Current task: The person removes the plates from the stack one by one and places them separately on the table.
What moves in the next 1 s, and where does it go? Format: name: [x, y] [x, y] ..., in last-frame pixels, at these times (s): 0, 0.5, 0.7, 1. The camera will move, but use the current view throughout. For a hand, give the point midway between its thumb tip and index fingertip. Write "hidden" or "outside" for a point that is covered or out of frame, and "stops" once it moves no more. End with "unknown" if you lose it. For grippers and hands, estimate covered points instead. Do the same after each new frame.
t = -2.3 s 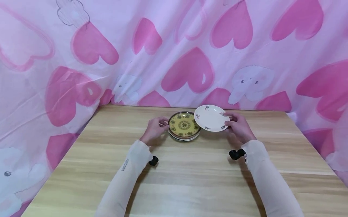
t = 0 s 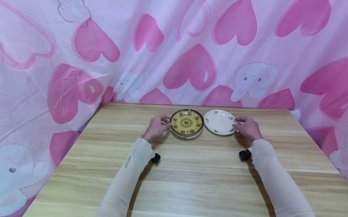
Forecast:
right hand: [235, 123] [235, 119] [234, 118] [228, 117]

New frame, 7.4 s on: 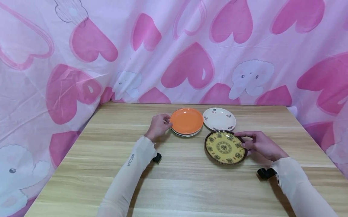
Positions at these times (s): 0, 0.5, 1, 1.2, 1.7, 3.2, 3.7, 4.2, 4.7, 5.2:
right hand: [240, 141] [241, 143] [241, 145] [240, 147] [239, 146] [239, 139] [233, 130] [217, 124] [207, 122] [201, 121]

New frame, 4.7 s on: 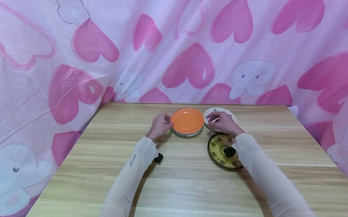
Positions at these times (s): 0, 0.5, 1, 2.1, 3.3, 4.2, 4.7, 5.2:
orange plate: [188, 121] [188, 121] [189, 121] [193, 121] [195, 136] [191, 151] [188, 157] [187, 157]
right hand: [208, 122] [202, 121] [201, 121] [206, 120] [207, 129] [201, 142] [198, 146] [196, 146]

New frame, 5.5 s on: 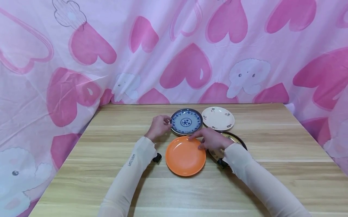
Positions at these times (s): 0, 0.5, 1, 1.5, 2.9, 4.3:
blue patterned plate: [186, 122] [186, 122] [186, 122] [186, 122] [181, 122] [175, 120]
left hand: [172, 123] [172, 122] [172, 123] [172, 123] [169, 119] [162, 120]
right hand: [194, 145] [194, 146] [194, 148] [193, 139] [199, 122] [198, 123]

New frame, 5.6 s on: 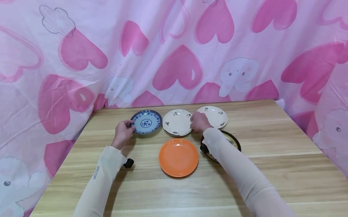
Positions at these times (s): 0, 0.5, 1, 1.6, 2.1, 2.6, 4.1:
left hand: [133, 125] [133, 127] [133, 127] [132, 127] [143, 122] [160, 127] [167, 126]

